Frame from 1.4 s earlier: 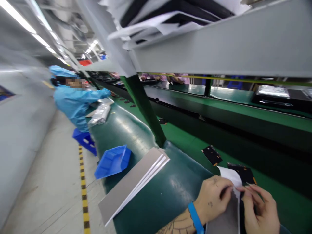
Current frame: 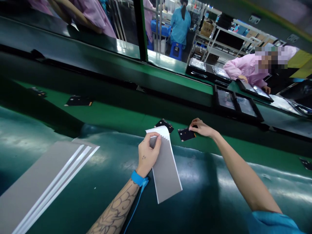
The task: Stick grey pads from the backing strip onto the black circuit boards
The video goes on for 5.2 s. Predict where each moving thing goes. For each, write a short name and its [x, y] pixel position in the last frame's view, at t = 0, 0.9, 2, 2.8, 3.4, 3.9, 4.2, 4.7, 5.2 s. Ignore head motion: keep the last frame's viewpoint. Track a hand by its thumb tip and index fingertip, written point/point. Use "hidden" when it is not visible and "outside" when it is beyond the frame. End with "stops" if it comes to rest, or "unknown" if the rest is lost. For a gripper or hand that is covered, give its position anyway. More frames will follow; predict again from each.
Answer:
white backing strip with grey pads: [164, 164] [178, 160] [191, 163] [192, 173] [190, 166] [189, 153] [189, 151] [190, 172] [190, 170]
left hand: [159, 136]/[159, 136] [174, 141]/[175, 138] [187, 148]/[186, 143] [187, 147]/[186, 143] [187, 148]/[187, 144] [187, 150]/[187, 143] [187, 150]/[186, 143] [187, 146]/[182, 142] [188, 147]/[182, 142]
right hand: [190, 128]/[190, 130] [180, 142]/[177, 136] [192, 147]/[190, 144] stops

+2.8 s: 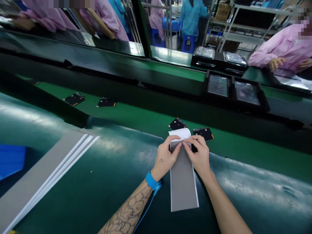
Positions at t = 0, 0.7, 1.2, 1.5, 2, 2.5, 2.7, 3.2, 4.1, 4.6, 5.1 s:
white backing strip with grey pads: [183, 172] [183, 165] [185, 151] [186, 148] [183, 171] [183, 169] [182, 170] [182, 171] [184, 156] [183, 151] [181, 149]

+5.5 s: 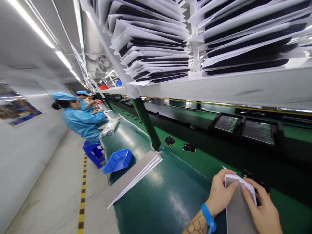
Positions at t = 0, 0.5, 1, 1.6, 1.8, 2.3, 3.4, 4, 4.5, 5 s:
white backing strip with grey pads: [240, 209] [247, 228] [246, 223] [247, 229] [243, 225] [241, 223] [246, 228] [244, 233] [241, 232] [240, 232]
left hand: [242, 188]/[237, 177] [236, 183]/[231, 174] [239, 186]/[235, 178] [241, 189]/[237, 181] [240, 188]/[236, 180] [239, 187]/[234, 179] [242, 189]/[239, 181] [240, 192]/[239, 186] [240, 192]/[235, 185] [240, 191]/[234, 185]
right hand: [245, 190]/[247, 184] [251, 189]/[250, 183] [249, 192]/[245, 186] [249, 193]/[246, 190] [251, 194]/[248, 191] [300, 205]/[301, 209] [248, 191]/[242, 185] [244, 191]/[243, 190] outside outside

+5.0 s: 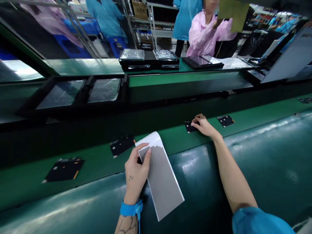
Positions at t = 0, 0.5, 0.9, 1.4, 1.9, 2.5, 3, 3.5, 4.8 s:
white backing strip with grey pads: [161, 176] [164, 172] [163, 168] [162, 168] [163, 170] [143, 157] [145, 159] [150, 158] [157, 161]
left hand: [151, 150]/[148, 146] [150, 148]/[148, 144] [149, 146]/[147, 142] [149, 146]/[147, 142] [152, 146]/[151, 141] [120, 148]/[119, 144] [124, 148]/[127, 145] [129, 146]/[132, 143] [141, 144]/[140, 140]
right hand: [193, 124]/[193, 123] [175, 126]/[172, 125] [156, 143]/[153, 143] [157, 144]/[153, 145] [157, 143]/[157, 144] [151, 127]/[156, 128] [157, 127]/[160, 128] [159, 124]/[162, 121] [149, 141]/[147, 140]

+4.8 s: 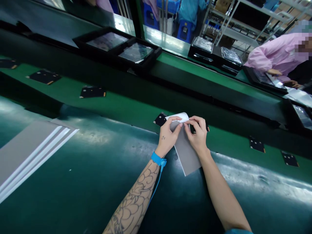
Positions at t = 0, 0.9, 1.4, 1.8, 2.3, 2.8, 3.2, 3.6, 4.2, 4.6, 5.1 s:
white backing strip with grey pads: [184, 145] [184, 143] [184, 143] [186, 144] [185, 144] [184, 142] [163, 129] [171, 133] [173, 137] [181, 144] [185, 146]
left hand: [181, 124]/[181, 120] [179, 123]/[178, 120] [179, 123]/[178, 120] [181, 124]/[180, 120] [180, 124]/[178, 119] [177, 122]/[175, 118] [154, 113]/[149, 110] [162, 115]/[158, 112] [167, 117]/[164, 113] [178, 123]/[178, 119] [182, 126]/[182, 121]
right hand: [186, 126]/[184, 123] [206, 126]/[206, 127] [208, 126]/[210, 127] [191, 124]/[189, 120] [187, 125]/[185, 123] [192, 123]/[191, 123] [188, 134]/[191, 120] [200, 125]/[200, 126] [210, 120]/[212, 121] [188, 125]/[185, 122] [185, 127]/[184, 126]

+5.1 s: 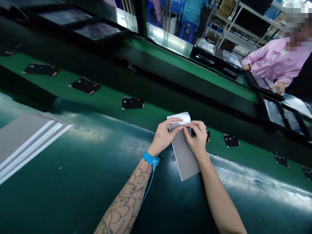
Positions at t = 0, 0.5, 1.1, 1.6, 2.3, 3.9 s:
white backing strip with grey pads: [184, 148] [183, 148] [181, 148] [189, 152] [176, 144] [177, 143]
left hand: [181, 127]/[182, 122] [180, 126]/[181, 121] [181, 126]/[179, 122] [181, 128]/[182, 123] [177, 131]/[177, 127] [180, 134]/[178, 125]
right hand: [185, 128]/[184, 127] [216, 130]/[214, 130] [210, 133]/[208, 135] [217, 130]/[219, 133] [180, 132]/[183, 126] [183, 134]/[185, 129]

